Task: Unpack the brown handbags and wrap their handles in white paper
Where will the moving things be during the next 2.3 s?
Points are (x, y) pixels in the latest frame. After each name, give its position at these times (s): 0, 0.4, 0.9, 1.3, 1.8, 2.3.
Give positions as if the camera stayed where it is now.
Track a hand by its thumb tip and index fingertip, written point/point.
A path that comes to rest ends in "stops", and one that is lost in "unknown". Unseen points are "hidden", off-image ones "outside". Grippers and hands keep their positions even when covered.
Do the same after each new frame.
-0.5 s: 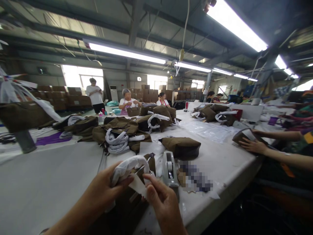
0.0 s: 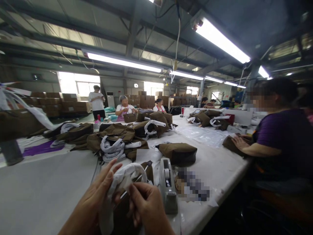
brown handbag with white-wrapped handles: (130, 206) (128, 197) (128, 199) (124, 207) (123, 209) (120, 212)
white serrated paper strip: (125, 183) (126, 177) (131, 179) (125, 170) stops
left hand: (115, 171)/(122, 167) (122, 173)/(126, 175) (125, 169)/(124, 164) (123, 164)/(124, 159) (115, 168)/(121, 163) (123, 167)/(122, 155)
right hand: (129, 185)/(126, 202) (127, 182)/(122, 189) (136, 191)/(132, 190) (128, 173)/(126, 178) (125, 173)/(122, 174) (126, 172)/(125, 171)

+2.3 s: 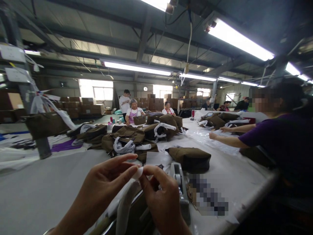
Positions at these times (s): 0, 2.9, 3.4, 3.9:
brown paper hang tag: hidden (193, 200) (193, 194) (190, 206)
right hand: (140, 174)/(140, 173) (194, 193)/(190, 188) (191, 187)/(192, 187) (191, 198)/(189, 195)

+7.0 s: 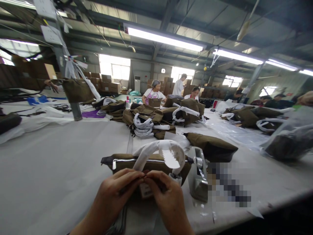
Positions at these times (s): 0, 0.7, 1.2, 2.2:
left hand: (139, 180)/(146, 176) (138, 182)/(141, 184) (136, 184)/(140, 187) (137, 181)/(139, 183)

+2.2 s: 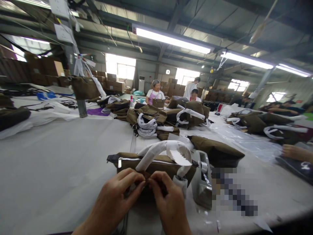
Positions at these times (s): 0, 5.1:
brown handbag with white-wrapped handles: (152, 174) (192, 115)
left hand: (142, 183)/(144, 184) (158, 161)/(159, 164)
right hand: (152, 180)/(150, 182) (147, 133)/(147, 132)

